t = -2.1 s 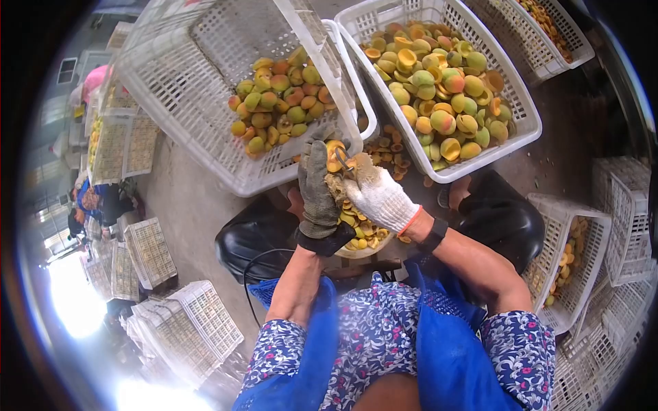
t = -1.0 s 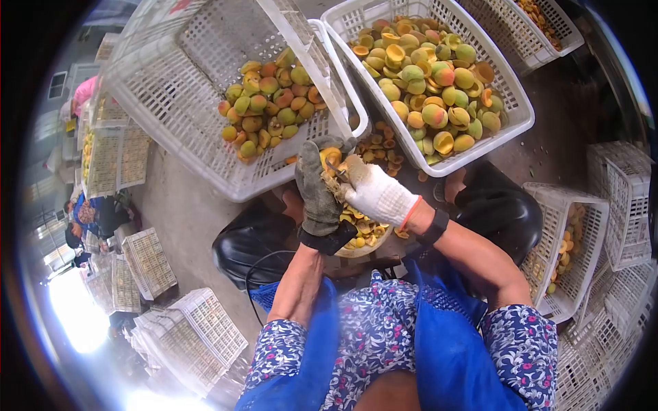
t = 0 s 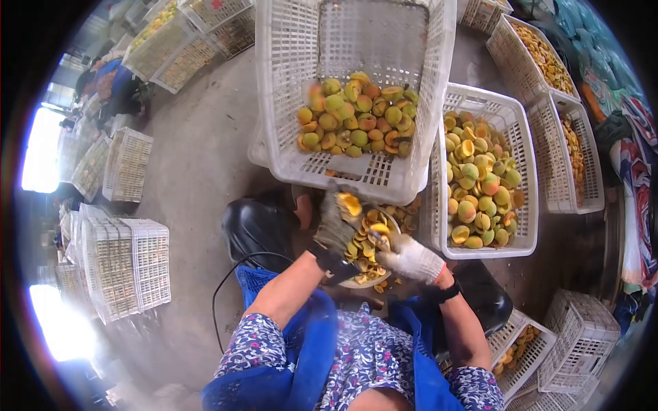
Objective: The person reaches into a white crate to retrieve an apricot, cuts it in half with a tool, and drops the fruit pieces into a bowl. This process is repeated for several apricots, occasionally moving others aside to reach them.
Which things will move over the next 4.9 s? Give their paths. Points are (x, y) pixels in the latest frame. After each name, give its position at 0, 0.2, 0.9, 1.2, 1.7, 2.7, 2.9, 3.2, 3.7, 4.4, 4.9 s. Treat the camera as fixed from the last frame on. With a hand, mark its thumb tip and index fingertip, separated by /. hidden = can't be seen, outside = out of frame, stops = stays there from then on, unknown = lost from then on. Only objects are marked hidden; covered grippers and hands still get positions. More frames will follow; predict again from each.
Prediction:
metal pitting tool: (378, 236) (370, 247) (395, 206) (419, 186) (410, 204) (400, 218) (397, 226) (374, 239) (373, 251) (395, 223) (414, 198)
orange apricot half: (350, 203) (417, 154) hidden hidden hidden hidden hidden hidden hidden hidden hidden
yellow apricot half: hidden hidden (367, 135) (409, 178) (407, 194) (402, 208) (398, 213) (375, 226) (405, 130) hidden hidden
left hand: (336, 178)/(357, 188) (385, 126)/(408, 128) (352, 126)/(366, 124) (400, 165)/(413, 162) (405, 186)/(410, 185) (403, 189)/(410, 205) (410, 211)/(406, 217) (383, 230)/(382, 226) (369, 104)/(381, 106) (344, 126)/(342, 110) (399, 170)/(408, 169)
right hand: (379, 254)/(381, 248) (377, 262)/(380, 252) (396, 224)/(397, 217) (410, 207)/(420, 194) (405, 222)/(409, 217) (400, 234)/(400, 230) (392, 241)/(396, 247) (374, 258)/(376, 260) (382, 263)/(380, 258) (392, 267)/(391, 267) (402, 218)/(410, 203)

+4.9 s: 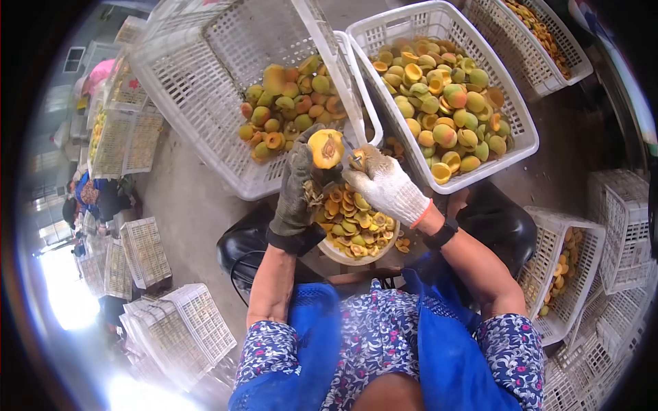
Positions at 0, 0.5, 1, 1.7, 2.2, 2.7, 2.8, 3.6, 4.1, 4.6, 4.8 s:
metal pitting tool: (355, 158) (358, 163) (355, 174) (352, 196) (359, 219) (355, 198) (352, 190) (355, 147) (359, 152) (357, 158) (354, 165)
yellow-orange apricot half: (326, 148) (341, 161) (344, 166) (357, 182) (323, 131) (400, 78) stops
orange apricot half: (273, 141) (273, 141) (273, 141) (273, 141) (273, 141) (279, 135) (280, 133) (350, 137) (359, 139) (353, 150) (351, 157)
left hand: (306, 146)/(328, 134) (334, 161)/(344, 147) (325, 154)/(350, 152) (357, 176)/(363, 171) (276, 134)/(302, 126) (275, 143)/(270, 129) (280, 138)/(275, 125) (339, 146)/(347, 124) (346, 148)/(359, 132) (334, 130)/(360, 139) (334, 137)/(358, 146)
right hand: (352, 184)/(352, 166) (358, 187)/(359, 175) (355, 191)/(353, 180) (350, 207)/(348, 202) (369, 238)/(374, 230) (368, 217)/(373, 208) (362, 204)/(367, 195) (363, 179)/(359, 172) (365, 183)/(363, 173) (350, 182)/(356, 168) (352, 191)/(357, 180)

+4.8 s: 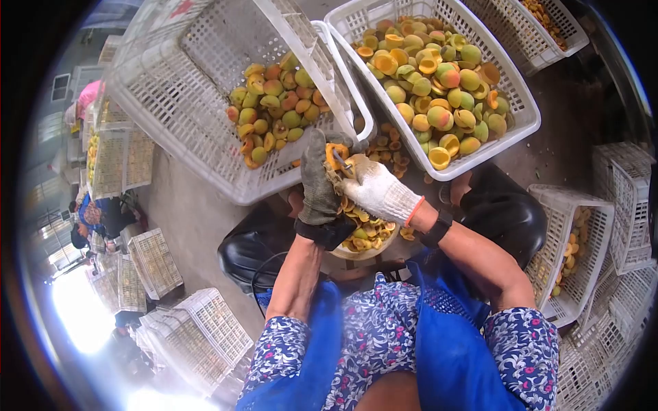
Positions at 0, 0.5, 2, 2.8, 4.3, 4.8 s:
metal pitting tool: (342, 161) (339, 188) (350, 142) (347, 162) (341, 157) (336, 162)
orange apricot half: (336, 155) (335, 175) hidden hidden hidden hidden
orange apricot half: hidden hidden (336, 140) (341, 154) hidden hidden
left hand: (315, 136)/(343, 142) (325, 144)/(351, 159) (334, 146)/(336, 130) (319, 136)/(350, 141) (297, 162)/(306, 146) (297, 158)/(318, 141)
right hand: (342, 190)/(347, 177) (338, 203)/(341, 200) (363, 170)/(358, 161) (348, 186)/(350, 174) (339, 183)/(339, 170) (352, 188)/(347, 181)

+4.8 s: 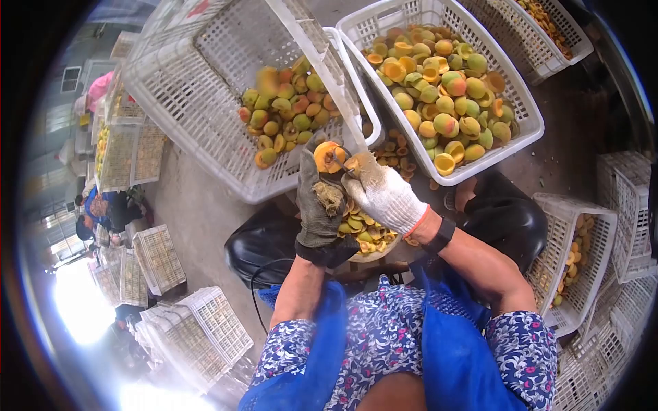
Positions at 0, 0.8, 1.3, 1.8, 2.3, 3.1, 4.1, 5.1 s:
metal pitting tool: (344, 163) (349, 168) (341, 200) (358, 214) (353, 175) (338, 166) (344, 164) (323, 202)
yellow-orange apricot half: (329, 157) (342, 160) (331, 186) (425, 62) hidden hidden hidden hidden
yellow-green apricot half: hidden hidden hidden hidden (280, 147) (319, 160) (329, 155) (312, 199)
left hand: (307, 157)/(328, 142) (318, 144)/(347, 143) (318, 161)/(342, 173) (289, 127)/(277, 110) (278, 149)/(271, 132) (295, 157)/(322, 144) (331, 163)/(324, 140) (288, 171)/(315, 182)
right hand: (358, 189)/(354, 182) (353, 190)/(355, 179) (341, 215)/(351, 223) (367, 234)/(373, 224) (357, 194)/(361, 185) (347, 193)/(345, 182) (356, 193)/(348, 181) (323, 225)/(332, 225)

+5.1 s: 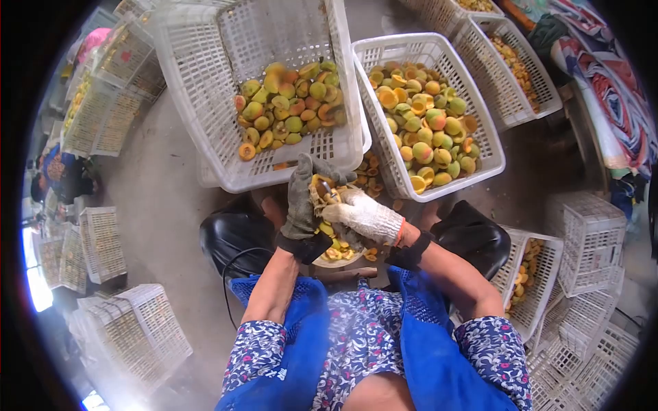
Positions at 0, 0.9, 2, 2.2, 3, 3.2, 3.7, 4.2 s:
metal pitting tool: (328, 192) (341, 212) (370, 135) (375, 138) (364, 153) (363, 155) (354, 179) (350, 219)
yellow-green apricot half: (321, 187) (431, 110) hidden hidden hidden hidden hidden hidden
green apricot half: hidden hidden (351, 137) (354, 139) (349, 149) (348, 150) (342, 172) (305, 159)
left hand: (304, 157)/(326, 172) (289, 95)/(279, 83) (362, 137)/(353, 119) (368, 141)/(356, 124) (355, 140)/(362, 129) (346, 132)/(363, 130) (346, 139)/(361, 160) (310, 146)/(304, 141)
right hand: (327, 213)/(330, 216) (349, 227)/(349, 222) (379, 163)/(379, 156) (380, 165)/(378, 157) (367, 175)/(367, 169) (365, 177)/(363, 170) (354, 193)/(354, 189) (357, 235)/(360, 229)

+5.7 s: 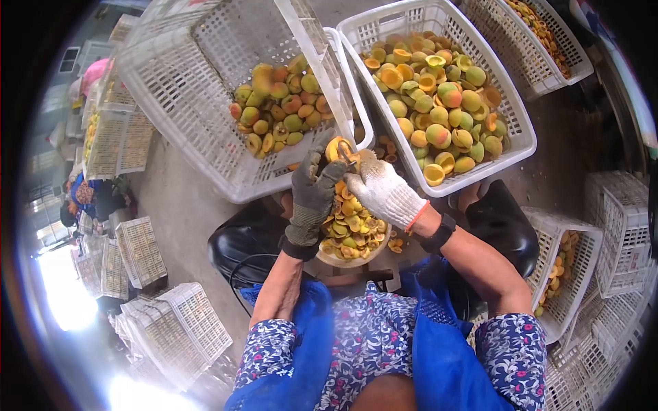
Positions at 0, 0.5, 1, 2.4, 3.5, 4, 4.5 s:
metal pitting tool: (347, 158) (344, 171) (330, 201) (338, 182) (352, 172) (349, 160) (344, 152)
orange apricot half: (339, 151) (341, 162) (320, 179) hidden hidden hidden hidden
yellow apricot half: hidden hidden hidden (285, 147) (268, 145) hidden hidden
left hand: (346, 162)/(334, 138) (323, 154)/(342, 149) (298, 155)/(323, 167) (277, 147)/(282, 138) (242, 137)/(240, 131) (267, 134)/(258, 131) (258, 142)/(252, 131)
right hand: (359, 186)/(357, 178) (346, 194)/(347, 187) (338, 222)/(335, 221) (348, 200)/(351, 190) (355, 190)/(356, 179) (353, 179)/(357, 170) (346, 174)/(352, 170)

